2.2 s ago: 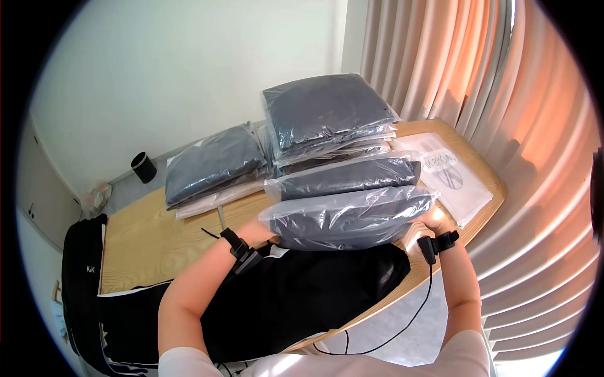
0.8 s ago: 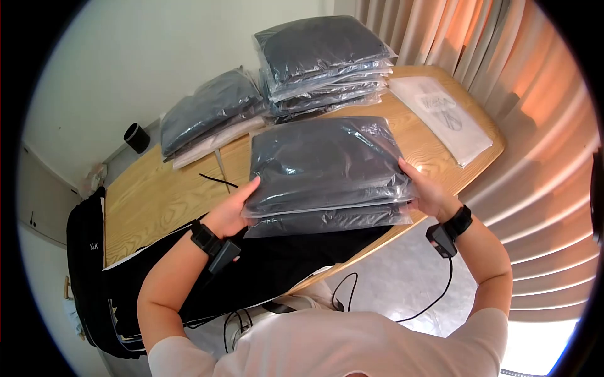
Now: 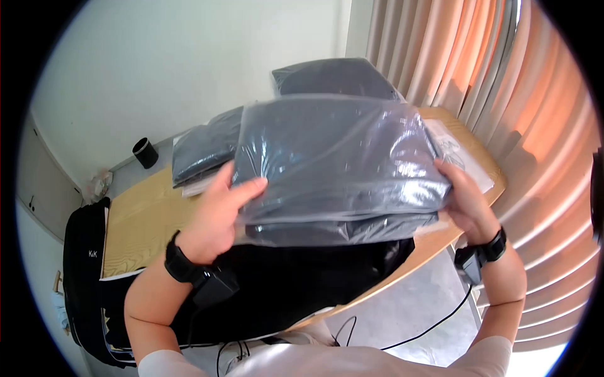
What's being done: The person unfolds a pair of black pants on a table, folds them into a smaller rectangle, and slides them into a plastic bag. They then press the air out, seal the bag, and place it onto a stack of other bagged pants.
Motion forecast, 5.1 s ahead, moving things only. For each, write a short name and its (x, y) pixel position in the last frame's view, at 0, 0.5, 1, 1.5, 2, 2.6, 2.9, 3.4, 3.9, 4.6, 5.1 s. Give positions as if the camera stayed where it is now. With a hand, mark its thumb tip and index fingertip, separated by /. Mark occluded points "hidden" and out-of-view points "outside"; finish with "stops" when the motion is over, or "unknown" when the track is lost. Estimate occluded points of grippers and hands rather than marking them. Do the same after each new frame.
bundle of two bagged black pants: (340, 170) (332, 36) (329, 66) stops
black pants with white stripe: (269, 287) (269, 287) (269, 287) (269, 287) (269, 287) (269, 287) (269, 287) (239, 268) (201, 273) (185, 290) (185, 281)
left hand: (261, 178)/(264, 161) (285, 25)/(271, 23) (291, 60)/(279, 54) (298, 62)/(280, 59) (269, 47)/(247, 52) (125, 268)/(113, 247) (152, 327)/(133, 303) (167, 308)/(155, 288) (125, 311)/(130, 317) (121, 305)/(125, 306) (124, 304)/(128, 305)
right hand: (440, 155)/(423, 163) (391, 20)/(387, 22) (377, 47)/(376, 47) (386, 43)/(388, 44) (354, 49)/(359, 37) (359, 246)/(354, 224) (353, 262)/(348, 231) (398, 218)/(389, 193) (160, 327)/(155, 312) (117, 271)/(122, 266) (128, 315)/(125, 305)

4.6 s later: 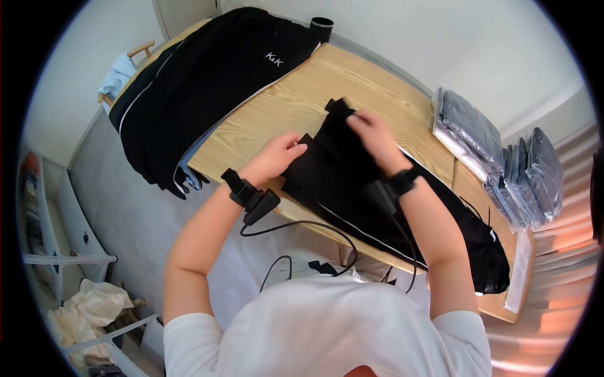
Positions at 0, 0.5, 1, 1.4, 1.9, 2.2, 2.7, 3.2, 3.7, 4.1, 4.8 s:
black pants with white stripe: (387, 198) (408, 197) (428, 214) (451, 233) (429, 228) (461, 243) (465, 242) (445, 242) (457, 242) (452, 239) (454, 230)
left hand: (306, 146)/(301, 149) (304, 147)/(302, 151) (345, 206)/(363, 163) (377, 235)/(393, 197) (442, 246)/(454, 218) (448, 242)/(459, 218) (454, 251)/(467, 230) (468, 245)/(477, 225) (460, 233)/(468, 228) (458, 241)/(463, 233) (468, 236)/(467, 233)
right hand: (349, 117)/(350, 117) (324, 168)/(318, 153) (363, 166)/(369, 138) (509, 258)/(508, 250) (507, 278)/(503, 285) (529, 275)/(525, 276) (484, 284)/(492, 273) (476, 292)/(480, 286) (478, 293)/(484, 287) (498, 286)/(502, 274) (491, 226)/(491, 227)

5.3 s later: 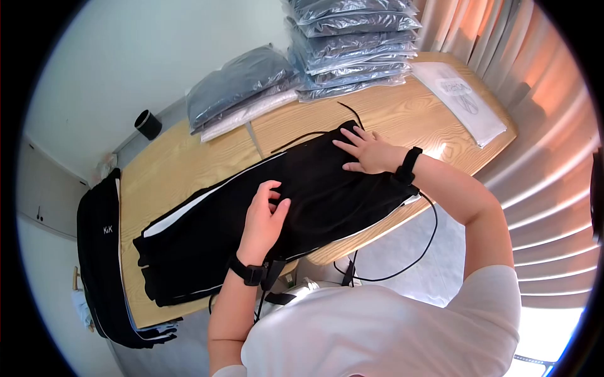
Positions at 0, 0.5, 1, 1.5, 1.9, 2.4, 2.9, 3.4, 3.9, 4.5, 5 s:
black pants with white stripe: (293, 203) (287, 214) (287, 214) (287, 214) (234, 235) (239, 233) (211, 268) (247, 238) (276, 221) stops
left hand: (285, 201)/(278, 182) (278, 193)/(273, 183) (294, 229)/(294, 205) (165, 253)/(145, 244) (146, 258)/(156, 266) (157, 255)/(166, 260) (150, 292)/(161, 282) (174, 256)/(172, 230) (209, 255)/(197, 225) (207, 261)/(195, 238) (208, 261)/(212, 257)
right hand: (346, 167)/(337, 141) (308, 226)/(303, 183) (305, 209)/(300, 184) (285, 234)/(270, 213) (314, 219)/(297, 200) (298, 227)/(293, 198) (219, 276)/(201, 248) (225, 253)/(219, 246) (251, 237)/(268, 216) (266, 236)/(265, 213) (276, 229)/(272, 203)

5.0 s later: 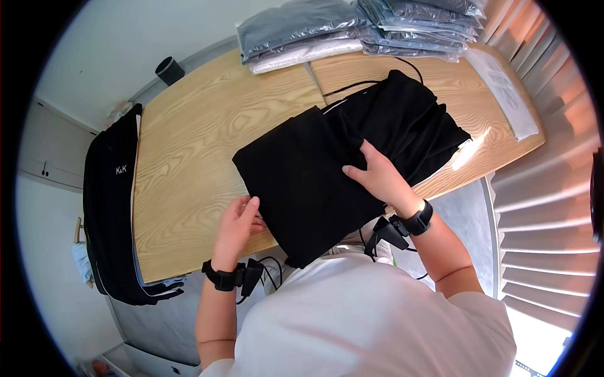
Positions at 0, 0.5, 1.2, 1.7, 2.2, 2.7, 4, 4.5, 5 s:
black pants with white stripe: (344, 162) (337, 166) (377, 124) (374, 131) (371, 131) (369, 131) (350, 149) stops
left hand: (254, 197)/(254, 195) (258, 181)/(276, 176) (391, 140)/(394, 111) (396, 151)/(398, 119) (396, 164)/(398, 120) (358, 68)/(341, 61) (290, 179)/(297, 165) (322, 87)/(342, 59) (337, 175)/(337, 143)
right hand: (347, 165)/(346, 136) (333, 190)/(332, 158) (392, 134)/(372, 135) (414, 195)/(408, 198) (436, 122)/(442, 119) (416, 111)/(426, 107) (401, 188)/(394, 173) (369, 143)/(366, 117) (357, 97)/(350, 65)

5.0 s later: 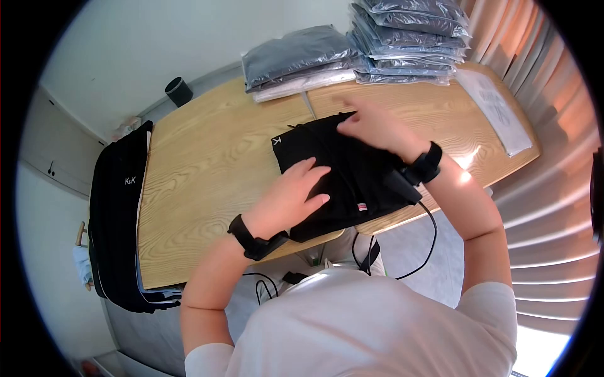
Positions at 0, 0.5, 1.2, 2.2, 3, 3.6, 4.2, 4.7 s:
black pants with white stripe: (338, 174) (344, 172) (337, 170) (340, 169) (350, 149) stops
clear plastic bag with logo: (495, 108) (495, 108) (495, 108) (495, 108) (500, 107) (505, 105) (497, 101) (309, 152)
left hand: (324, 197)/(324, 168) (328, 226)/(333, 188) (301, 236)/(297, 205) (324, 244)/(330, 201) (347, 221)/(339, 183) (345, 218)/(337, 183) (326, 212)/(319, 174) (267, 236)/(272, 217)
right hand: (342, 126)/(337, 97) (335, 104)/(332, 83) (320, 193)/(322, 183) (373, 197)/(376, 167) (508, 143)/(507, 140) (514, 117)/(509, 120) (485, 85)/(482, 87) (273, 233)/(272, 239)

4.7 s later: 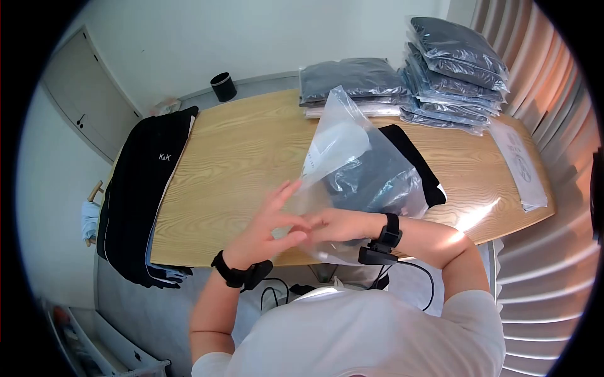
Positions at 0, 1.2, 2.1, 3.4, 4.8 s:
black pants with white stripe: (387, 174) (375, 178) (423, 193) (337, 207) (294, 201)
clear plastic bag with logo: (354, 174) (247, 199) (258, 187) (251, 169) (221, 191)
left hand: (302, 240)/(311, 223) (186, 209)/(177, 192) (253, 250)/(262, 238) (257, 227)/(272, 197) (283, 280)/(290, 278)
right hand: (307, 238)/(303, 244) (395, 193)/(394, 186) (470, 214)/(449, 197) (375, 209)/(360, 198) (314, 198)/(306, 197)

